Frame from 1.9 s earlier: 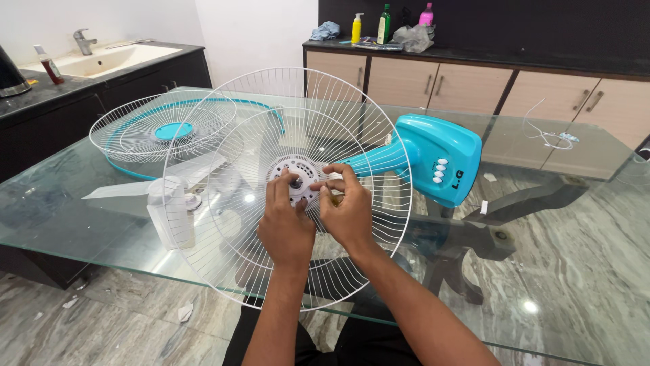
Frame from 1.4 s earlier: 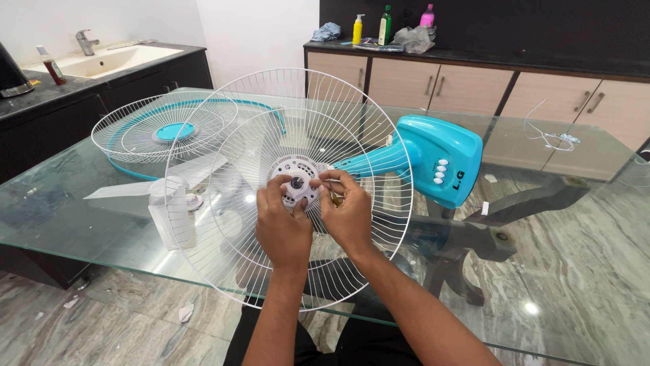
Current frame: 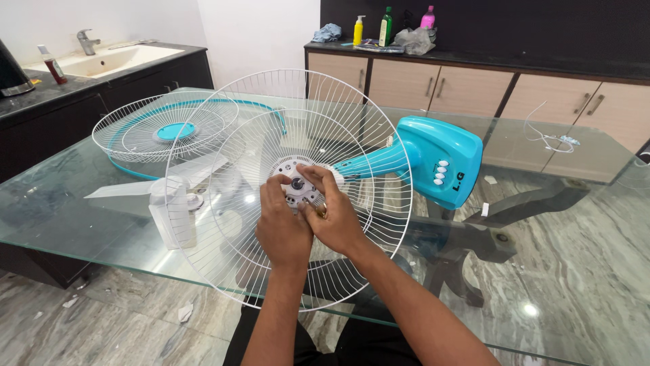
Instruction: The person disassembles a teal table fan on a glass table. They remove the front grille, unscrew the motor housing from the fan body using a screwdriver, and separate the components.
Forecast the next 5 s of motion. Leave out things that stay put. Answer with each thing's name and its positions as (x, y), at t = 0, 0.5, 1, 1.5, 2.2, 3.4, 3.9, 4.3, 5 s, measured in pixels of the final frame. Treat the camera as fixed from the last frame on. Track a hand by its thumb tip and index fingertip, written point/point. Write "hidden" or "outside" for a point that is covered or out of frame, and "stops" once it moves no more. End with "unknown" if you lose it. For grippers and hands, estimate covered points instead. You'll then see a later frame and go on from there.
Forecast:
yellow-handled screwdriver: (321, 210) (331, 202) (332, 203) (331, 203) (326, 206) (318, 211) (332, 204) (323, 209) (322, 209)
left hand: (305, 202)/(285, 181) (310, 206)/(285, 182) (310, 206)/(287, 184) (311, 207)/(281, 173) (310, 201)/(280, 183) (303, 204)/(284, 195) (309, 206)/(285, 198) (309, 199)/(304, 204) (306, 199)/(280, 176)
right hand: (300, 203)/(304, 170) (316, 189)/(316, 176) (319, 190)/(318, 182) (314, 190)/(317, 172) (308, 198)/(313, 170) (297, 198)/(301, 172) (318, 188)/(324, 175) (306, 194)/(312, 175) (303, 197)/(313, 176)

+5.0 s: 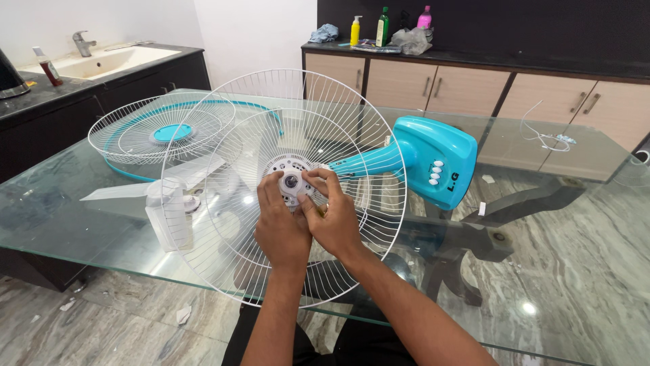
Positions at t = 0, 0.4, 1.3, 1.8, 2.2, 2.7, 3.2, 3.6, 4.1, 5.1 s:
white wire rear fan grille: (288, 184) (290, 186) (287, 193) stops
white plastic lock nut: (291, 182) (292, 186) (289, 192) (288, 195) (286, 195) (285, 193) (286, 192) (285, 194) (263, 190) (122, 234)
teal fan body with white motor: (389, 158) (389, 158) (387, 160) (388, 160) (387, 160) (387, 160) (387, 160) (387, 161) (362, 166) (362, 166)
yellow-handled screwdriver: (322, 209) (319, 212) (314, 213) (314, 215) (315, 214) (317, 209) (317, 210) (316, 213) (312, 214) (314, 227)
left hand: (305, 200)/(279, 176) (301, 202)/(286, 191) (300, 205)/(284, 183) (297, 206)/(282, 187) (296, 206)/(282, 189) (295, 204)/(273, 185) (292, 209)/(276, 182) (295, 214)/(278, 186) (271, 194)/(254, 175) (145, 236)/(125, 224)
right hand: (302, 197)/(312, 176) (295, 204)/(306, 172) (297, 205)/(296, 185) (295, 204)/(294, 187) (295, 203)/(295, 187) (301, 200)/(303, 187) (298, 205)/(300, 190) (298, 209)/(298, 193) (287, 222)/(299, 195) (295, 225)/(300, 205)

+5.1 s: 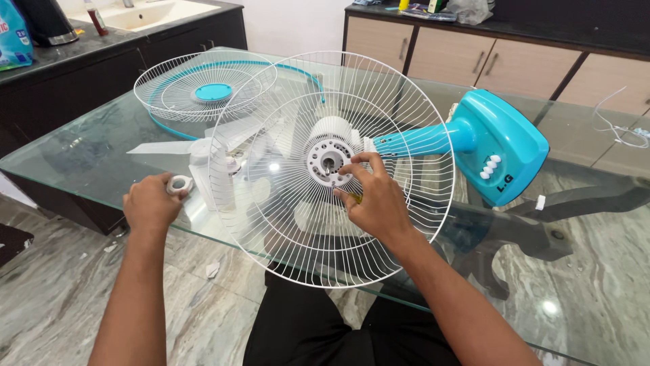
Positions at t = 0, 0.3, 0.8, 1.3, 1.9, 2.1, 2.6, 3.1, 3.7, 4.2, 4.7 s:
white wire rear fan grille: (329, 166) (339, 162) (337, 163) (338, 163) (336, 158) (337, 159) (351, 165) (320, 149) (284, 107) (247, 60) (245, 57)
white plastic lock nut: (180, 185) (195, 174) stops
yellow-handled screwdriver: (356, 198) (356, 197) (421, 176) (482, 157) (416, 191) (416, 186) (413, 187) (430, 191) (434, 183) (423, 189) (446, 192)
left hand: (188, 193)/(169, 180) (193, 189)/(182, 198) (235, 220)/(248, 214) (235, 221)/(248, 213) (233, 223)/(247, 215) (231, 228)/(245, 218) (231, 233)/(247, 221) (213, 228)/(231, 217) (203, 180)/(216, 177) (215, 74)/(219, 91) (236, 71)/(233, 96)
right hand: (337, 195)/(343, 175) (336, 195)/(342, 174) (434, 128)/(430, 128) (480, 134)/(475, 144) (421, 147)/(418, 155) (422, 144)/(418, 155) (417, 144)/(417, 155) (438, 139)/(433, 158) (447, 146)/(411, 135) (405, 172)/(386, 167) (428, 171)/(411, 170)

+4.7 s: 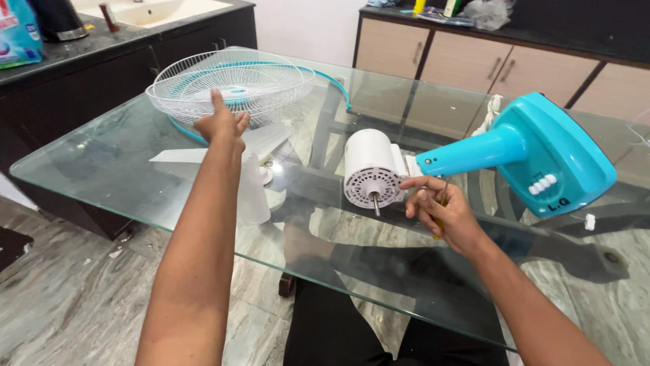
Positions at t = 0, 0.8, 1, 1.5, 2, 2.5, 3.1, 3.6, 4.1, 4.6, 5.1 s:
white wire rear fan grille: (233, 91) (199, 104) stops
teal fan body with white motor: (487, 150) (487, 150) (487, 150) (451, 141) (449, 144) (461, 143) (455, 144) (444, 144) (439, 145) (446, 145) (463, 155)
yellow-handled screwdriver: (441, 211) (438, 210) (431, 209) (414, 199) (413, 195) (415, 194) (415, 195) (415, 195) (415, 186) (417, 186) (412, 193)
left hand: (216, 91)/(214, 117) (326, 133)/(322, 140) (337, 147)/(339, 149) (299, 147)/(310, 143) (300, 148)/(300, 148) (312, 161)/(305, 144) (314, 175)/(304, 151) (308, 163)/(297, 151) (315, 182)/(299, 148) (320, 211)/(297, 154) (308, 181)/(289, 154)
right hand: (422, 192)/(404, 189) (417, 187)/(408, 194) (413, 184)/(407, 190) (402, 163)/(410, 164) (408, 157)/(405, 164) (414, 155)/(409, 160) (397, 155)/(408, 181) (402, 160)/(405, 164) (408, 162)/(414, 162) (414, 160)/(414, 151) (417, 169)/(415, 136)

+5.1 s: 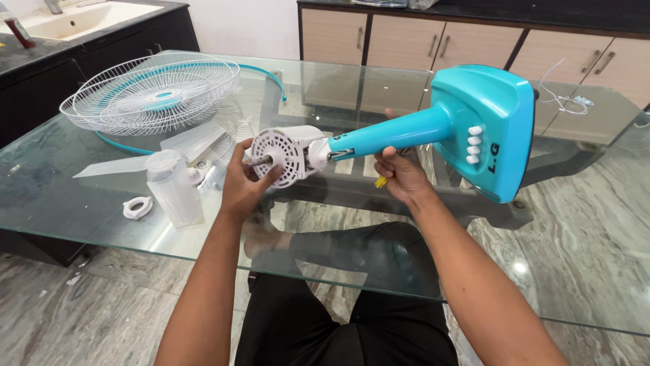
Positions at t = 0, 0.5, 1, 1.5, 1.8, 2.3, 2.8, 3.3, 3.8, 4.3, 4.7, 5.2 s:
teal fan body with white motor: (402, 132) (410, 135) (406, 130) (389, 137) (386, 140) (390, 142) (395, 139) (400, 142) (390, 135) (378, 143) (369, 146) (370, 146)
yellow-handled screwdriver: (387, 177) (388, 175) (382, 177) (370, 186) (370, 188) (371, 190) (376, 188) (379, 188) (381, 186) (373, 192) stops
left hand: (280, 171)/(260, 144) (306, 191)/(269, 140) (296, 182)/(270, 134) (263, 156)/(257, 140) (266, 155)/(256, 143) (282, 165)/(257, 146) (272, 175)/(254, 142) (267, 179)/(251, 132) (302, 183)/(267, 133) (270, 156)/(256, 136) (254, 148)/(264, 165) (250, 143)/(265, 165)
right hand: (389, 152)/(387, 118) (404, 138)/(383, 132) (413, 128)/(388, 142) (381, 132)/(372, 144) (376, 133)/(372, 149) (383, 131)/(378, 148) (387, 130)/(386, 146) (398, 132)/(387, 151) (400, 132)/(390, 145) (384, 138)/(379, 151) (373, 141)/(376, 156) (372, 140)/(376, 157)

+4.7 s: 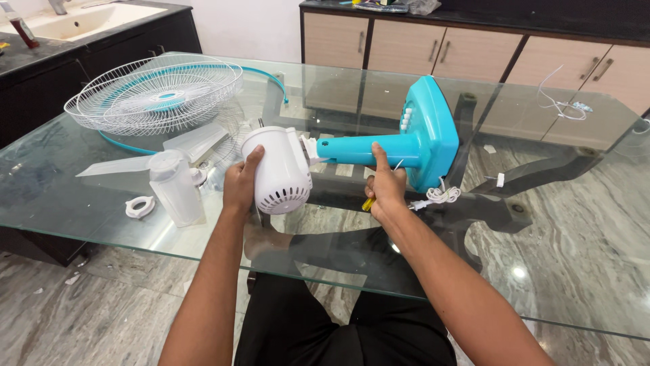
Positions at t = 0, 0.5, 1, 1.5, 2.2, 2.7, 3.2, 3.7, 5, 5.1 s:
teal fan body with white motor: (372, 149) (373, 149) (379, 149) (376, 143) (362, 139) (311, 150) (307, 165) (310, 166) (316, 155) (316, 154)
yellow-handled screwdriver: (372, 199) (374, 198) (383, 196) (393, 188) hidden hidden hidden hidden (402, 173) (410, 173)
left hand: (258, 150)/(267, 168) (254, 146)/(268, 167) (254, 148)/(266, 175) (276, 176)/(272, 205) (469, 297)/(435, 259) (404, 277)/(373, 272) (353, 192)/(350, 180) (361, 192)/(351, 170) (359, 174)/(354, 159) (361, 173)/(353, 159)
right hand: (376, 145)/(378, 159) (375, 143)/(379, 161) (386, 142)/(389, 157) (384, 139)/(383, 154) (339, 165)/(371, 151) (330, 194)/(327, 137) (329, 162)/(341, 147) (390, 262)/(418, 218) (387, 173)/(391, 154) (391, 169)/(394, 162)

